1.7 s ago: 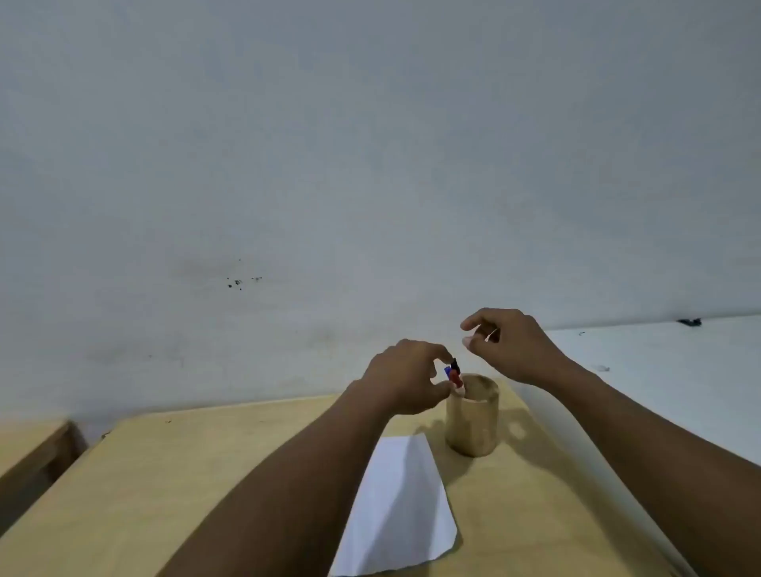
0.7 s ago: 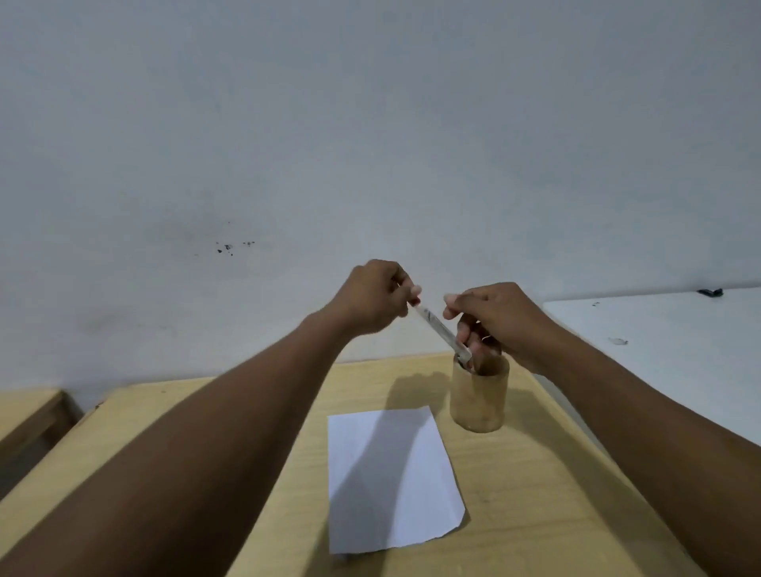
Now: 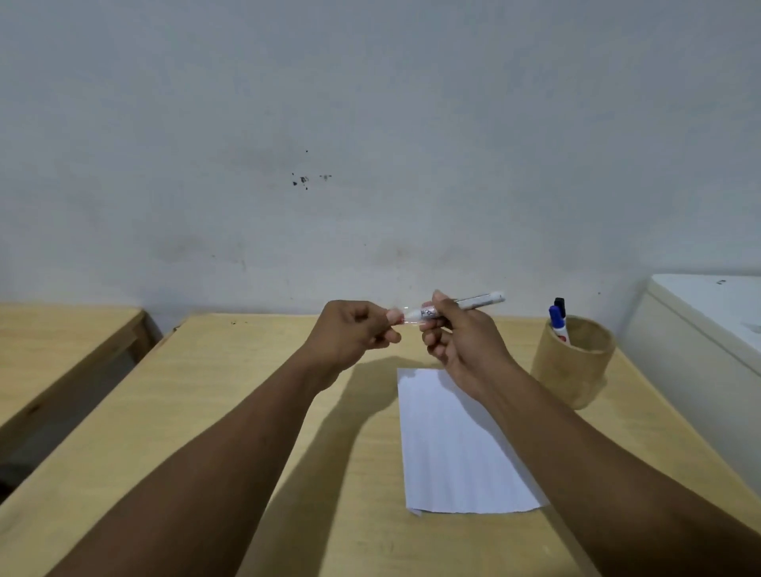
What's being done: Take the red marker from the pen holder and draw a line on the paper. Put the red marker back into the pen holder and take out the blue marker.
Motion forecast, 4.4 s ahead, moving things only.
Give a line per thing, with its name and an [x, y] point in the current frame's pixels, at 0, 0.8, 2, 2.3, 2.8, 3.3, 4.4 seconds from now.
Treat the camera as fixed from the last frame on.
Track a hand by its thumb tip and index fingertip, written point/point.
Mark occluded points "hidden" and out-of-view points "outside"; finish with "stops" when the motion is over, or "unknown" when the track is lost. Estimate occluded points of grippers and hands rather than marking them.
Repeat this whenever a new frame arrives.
red marker: [453, 307] [450, 334] [471, 322] [495, 306] [470, 323] [510, 298] [561, 305]
red marker cap: [394, 316] hidden hidden [347, 391] [361, 359] [443, 313] [532, 281]
left hand: [393, 312]/[394, 330] [407, 394]/[394, 361] [372, 377]/[377, 379] [386, 371]/[375, 351] [362, 370]/[365, 368] [442, 328]/[436, 317] [536, 279]/[528, 283]
right hand: [435, 293]/[429, 309] [418, 344]/[420, 350] [437, 326]/[434, 335] [459, 309]/[457, 314] [436, 331]/[429, 343] [472, 297]/[473, 300] [648, 281]/[637, 328]

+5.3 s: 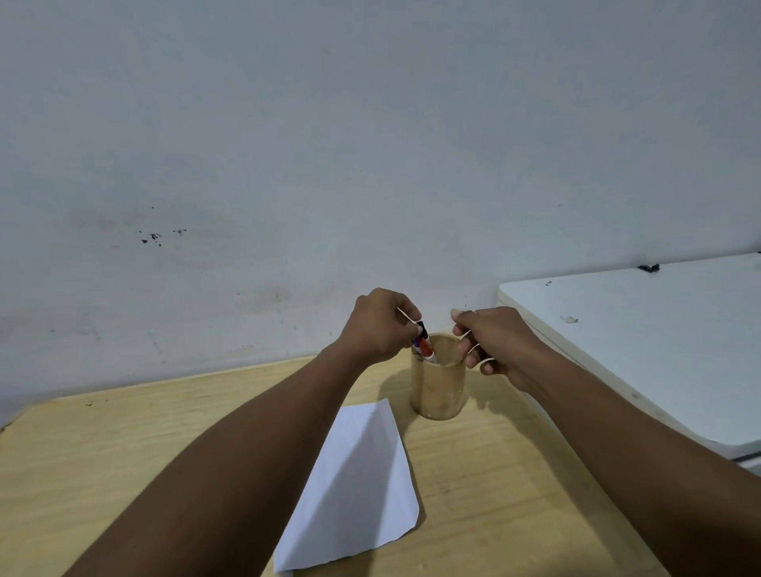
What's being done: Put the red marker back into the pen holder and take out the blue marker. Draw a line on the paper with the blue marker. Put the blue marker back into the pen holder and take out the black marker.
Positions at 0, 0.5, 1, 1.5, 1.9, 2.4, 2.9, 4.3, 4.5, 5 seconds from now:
blue marker: [421, 350] [333, 304] [310, 355] [340, 372] [333, 386] [326, 393] [337, 386] [401, 313] [407, 300] [431, 341]
blue marker cap: [417, 340] [298, 291] [261, 363] [255, 428] [254, 430] [254, 430] [254, 430] [348, 312] [355, 300] [414, 317]
left hand: [414, 328]/[414, 324] [291, 279]/[294, 282] [255, 362]/[259, 367] [260, 434]/[264, 434] [284, 435]/[279, 412] [291, 456]/[283, 414] [290, 456]/[281, 414] [351, 319]/[353, 316] [359, 307]/[358, 309] [415, 326]/[409, 320]
right hand: [453, 313]/[455, 334] [351, 284]/[323, 323] [281, 342]/[286, 358] [297, 392]/[301, 392] [300, 404]/[299, 404] [294, 413]/[295, 415] [302, 404]/[302, 408] [367, 302]/[366, 314] [381, 279]/[374, 318] [481, 292]/[452, 343]

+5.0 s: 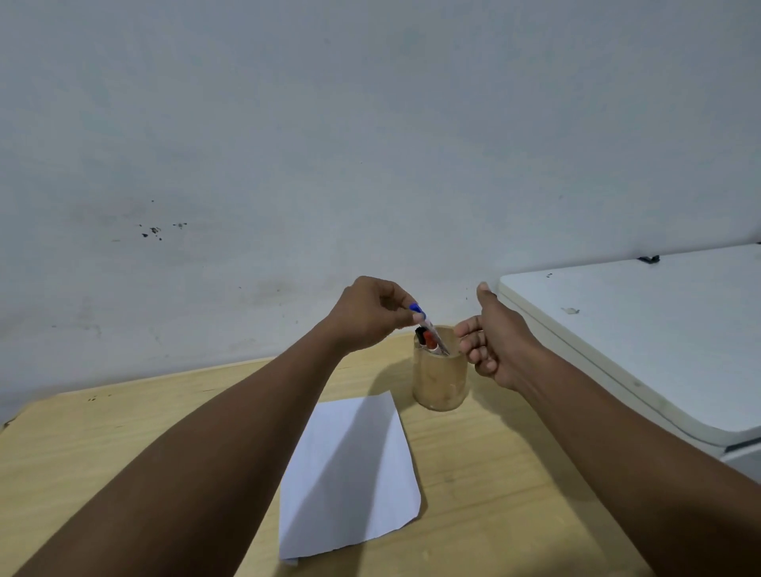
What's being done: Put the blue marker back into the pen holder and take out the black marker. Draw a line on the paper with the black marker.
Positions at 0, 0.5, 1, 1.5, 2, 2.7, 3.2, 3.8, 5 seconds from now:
black marker: [423, 344] [422, 336] [330, 317] [332, 338] [336, 375] [339, 376] [339, 377] [335, 382] [356, 331]
blue marker cap: [416, 309] [421, 332] stops
black marker cap: [421, 335] [414, 318] [303, 306] [252, 359] [270, 427] [262, 428] [257, 426] hidden hidden
left hand: [418, 317]/[411, 312] [418, 320]/[412, 321] [300, 306]/[300, 312] [247, 362]/[252, 377] [266, 434]/[257, 432] [247, 416]/[247, 413] [247, 427]/[251, 411] [294, 454]/[284, 412] [267, 416]/[269, 418]
right hand: [483, 283]/[455, 334] [442, 303]/[435, 344] [345, 305]/[322, 331] [305, 339]/[308, 342] [309, 366]/[313, 387] [317, 359]/[315, 387] [316, 361]/[315, 387] [304, 386]/[313, 395] [336, 314]/[333, 338]

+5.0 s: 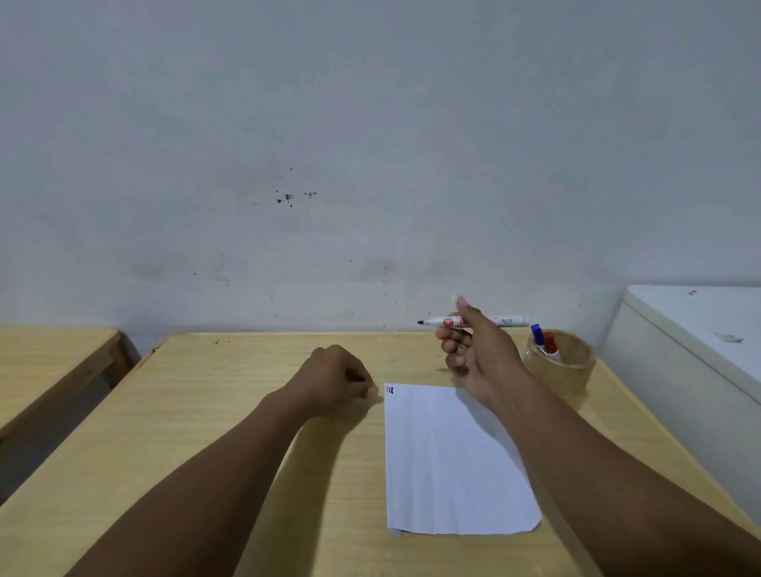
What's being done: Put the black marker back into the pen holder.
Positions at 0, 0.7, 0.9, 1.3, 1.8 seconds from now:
black marker: [473, 321] [549, 300] [556, 298] [550, 284] [554, 329]
black marker cap: hidden [470, 290] [481, 290] [494, 279] [535, 303]
left hand: [369, 389]/[371, 391] [470, 283]/[470, 293] [479, 283]/[476, 292] [497, 271]/[489, 283] [546, 297]/[532, 297]
right hand: [454, 300]/[449, 324] [529, 289]/[519, 298] [532, 287]/[523, 298] [531, 262]/[511, 284] [642, 275]/[595, 314]

